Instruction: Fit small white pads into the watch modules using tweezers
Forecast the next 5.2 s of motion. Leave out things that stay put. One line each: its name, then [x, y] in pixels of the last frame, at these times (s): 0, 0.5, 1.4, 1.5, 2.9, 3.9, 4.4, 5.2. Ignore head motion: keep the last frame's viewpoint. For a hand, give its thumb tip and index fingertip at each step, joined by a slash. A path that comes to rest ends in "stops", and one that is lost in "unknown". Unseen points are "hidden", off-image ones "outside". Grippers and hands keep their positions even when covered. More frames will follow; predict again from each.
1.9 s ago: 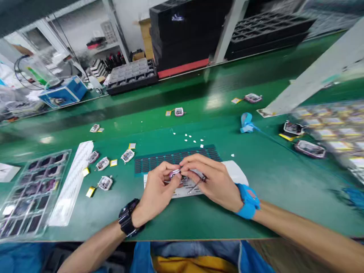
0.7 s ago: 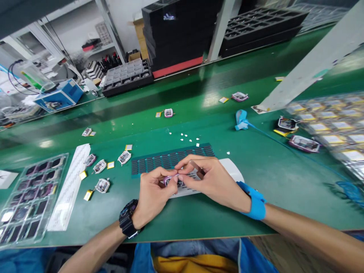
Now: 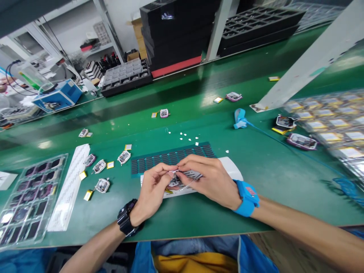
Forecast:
purple watch module with battery: [175, 179] [179, 177] [178, 175] [178, 176] [167, 167] [164, 167] [158, 157] [160, 160]
metal tweezers: [192, 175] [233, 149] [217, 163] [216, 165] [217, 171] [216, 164] [199, 147] [199, 143]
left hand: [175, 171]/[180, 171] [184, 172]/[181, 164] [187, 180]/[184, 169] [188, 179]/[184, 170] [167, 168]/[161, 159] [171, 165]/[159, 158] [162, 159]/[157, 150] [164, 162]/[157, 153]
right hand: [180, 171]/[176, 176] [223, 140]/[207, 169] [203, 178]/[209, 175] [205, 178]/[211, 175] [184, 167]/[197, 171] [187, 163]/[196, 164] [182, 154]/[186, 157] [186, 153]/[193, 152]

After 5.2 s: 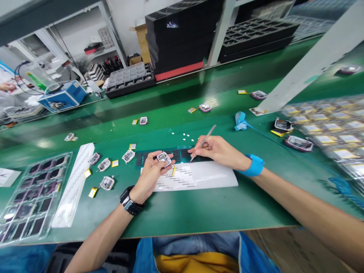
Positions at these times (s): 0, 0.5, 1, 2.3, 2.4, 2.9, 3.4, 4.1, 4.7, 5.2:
purple watch module with battery: [164, 159] [173, 165] [171, 161] [179, 164] [178, 163] [178, 163] [178, 163] [155, 131] [143, 117] [143, 117]
metal tweezers: [203, 143] [207, 155] [213, 155] [201, 165] [202, 165] [207, 164] [209, 168] [211, 141] [208, 141] [215, 138]
purple watch module with battery: [143, 121] [143, 121] [143, 121] [143, 121] [143, 121] [143, 121] [143, 121] [143, 121] [123, 124] [145, 135]
left hand: [169, 161]/[161, 152] [179, 166]/[178, 157] [171, 161]/[174, 156] [181, 174]/[180, 156] [181, 173]/[179, 156] [181, 172]/[178, 155] [183, 172]/[179, 155] [161, 132]/[150, 118] [126, 126]/[118, 121] [146, 133]/[141, 126]
right hand: [191, 152]/[197, 151] [185, 163]/[189, 166] [191, 163]/[193, 165] [181, 171]/[182, 173] [182, 169]/[182, 172] [187, 170]/[187, 172] [186, 173]/[186, 174] [195, 146]/[195, 149] [193, 147]/[193, 151] [200, 140]/[196, 147]

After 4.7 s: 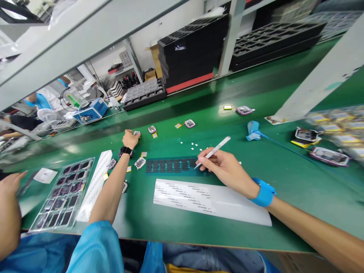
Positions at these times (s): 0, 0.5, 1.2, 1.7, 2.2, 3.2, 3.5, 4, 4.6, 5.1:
metal tweezers: [213, 152] [218, 149] [204, 174] [200, 165] [200, 161] [198, 168] [200, 157] [196, 170] [196, 183] [195, 184]
purple watch module with battery: [136, 134] [153, 145] [187, 182] [185, 178] [185, 178] hidden hidden [173, 172] [179, 172] [176, 172]
left hand: [139, 135]/[133, 131] [156, 143]/[152, 136] [192, 186]/[192, 183] [185, 181]/[190, 173] [183, 181]/[191, 172] [183, 181]/[190, 173] [181, 178]/[188, 171] [186, 172]/[183, 167] [189, 176]/[188, 169] [187, 176]/[187, 170]
right hand: [197, 157]/[199, 161] [203, 151]/[202, 156] [191, 175]/[185, 173] [194, 179]/[192, 182] [193, 179]/[194, 181] [190, 172]/[197, 179] [192, 161]/[196, 166] [193, 163]/[186, 166] [191, 167]/[188, 171] [188, 170]/[185, 173]

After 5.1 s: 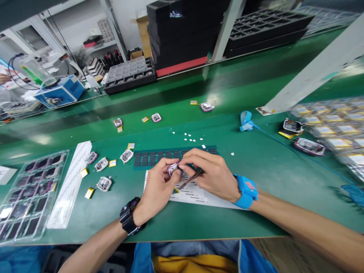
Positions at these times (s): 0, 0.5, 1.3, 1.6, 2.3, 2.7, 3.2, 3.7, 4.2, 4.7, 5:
metal tweezers: [191, 179] [189, 180] [193, 154] [191, 154] [187, 176] [193, 171] [188, 177] [189, 186] [185, 180] [187, 194] [185, 190]
purple watch module with battery: [173, 169] [174, 171] [176, 173] [176, 174] [177, 171] [179, 176] [178, 174] [180, 176] [179, 175] stops
right hand: [183, 164]/[179, 168] [183, 165]/[180, 168] [181, 166]/[182, 170] [183, 164]/[182, 169] [186, 169]/[183, 175] [186, 166]/[179, 168] [186, 169]/[176, 166] [189, 169]/[180, 169] [189, 170]/[188, 177] [191, 173]/[177, 169] [194, 170]/[178, 169]

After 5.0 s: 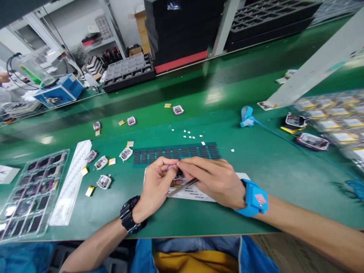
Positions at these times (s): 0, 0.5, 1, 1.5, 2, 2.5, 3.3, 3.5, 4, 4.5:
metal tweezers: [183, 187] [186, 177] [197, 163] [193, 154] [191, 155] hidden hidden hidden [190, 158] [235, 149]
purple watch module with battery: [176, 171] [176, 172] [176, 172] [177, 173] [176, 173] [174, 172] [170, 167] [164, 157] [168, 154] [173, 166]
purple watch module with battery: [131, 121] [131, 121] [131, 121] [131, 121] [131, 121] [131, 121] [113, 147] [115, 146] stops
left hand: [182, 164]/[179, 165] [179, 164]/[178, 166] [181, 166]/[174, 167] [182, 168]/[176, 169] [184, 170]/[177, 169] [181, 170]/[176, 166] [176, 164]/[172, 159] [165, 152]/[167, 146] [172, 156]/[168, 142] [182, 166]/[175, 156]
right hand: [192, 167]/[176, 166] [184, 166]/[180, 172] [180, 166]/[176, 166] [182, 167]/[178, 167] [182, 168]/[180, 169] [131, 127]/[130, 121] [115, 138]/[120, 138] [156, 122]/[158, 129] [177, 168]/[181, 165] [227, 137]/[213, 169]

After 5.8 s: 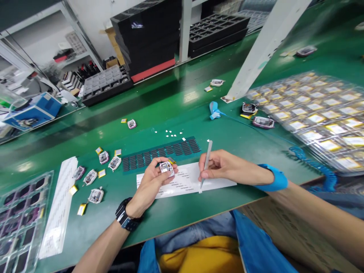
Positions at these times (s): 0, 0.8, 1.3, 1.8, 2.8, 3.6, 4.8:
metal tweezers: [206, 164] [206, 163] [209, 140] [192, 140] [180, 152] [180, 154] [188, 153]
purple watch module with battery: [167, 169] [166, 168] [155, 162] [158, 162] [163, 169] stops
left hand: [174, 169]/[168, 161] [170, 173]/[164, 161] [163, 160]/[153, 155] [163, 161]/[156, 155] [157, 159]/[165, 158] [170, 172]/[166, 158] [172, 174]/[163, 160]
right hand: [197, 177]/[202, 174] [181, 166]/[188, 166] [184, 149]/[191, 147] [179, 147]/[184, 148] [167, 164]/[172, 163] [166, 166]/[170, 167] [173, 166]/[175, 166]

